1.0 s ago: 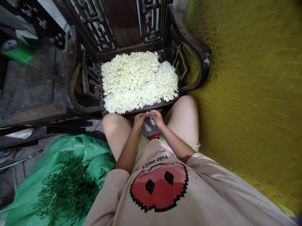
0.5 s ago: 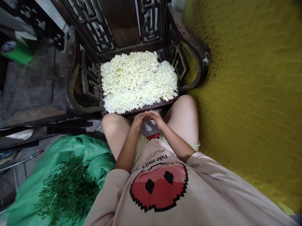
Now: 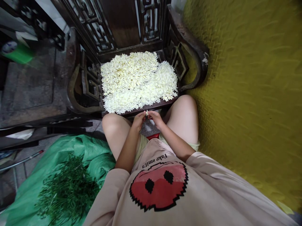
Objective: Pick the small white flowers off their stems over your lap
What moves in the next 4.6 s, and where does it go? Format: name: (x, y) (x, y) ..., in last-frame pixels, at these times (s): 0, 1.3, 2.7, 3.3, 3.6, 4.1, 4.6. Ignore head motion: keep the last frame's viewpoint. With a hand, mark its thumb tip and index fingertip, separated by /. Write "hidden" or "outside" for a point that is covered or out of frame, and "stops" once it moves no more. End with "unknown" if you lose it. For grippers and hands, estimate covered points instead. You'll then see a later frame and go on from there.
small white flower: (147, 113) (146, 113) (147, 114) (146, 114) (136, 103) (122, 93) hidden
left hand: (147, 111)/(147, 115) (145, 111)/(145, 113) (147, 115)/(145, 114) (146, 114)/(146, 114) (135, 103)/(136, 101) (122, 92)/(122, 92) (136, 96)/(135, 93)
right hand: (148, 112)/(147, 114) (146, 113)/(146, 115) (147, 114)/(148, 115) (147, 114)/(147, 114) (148, 114)/(148, 114) (144, 120)/(143, 120) (145, 118)/(144, 119)

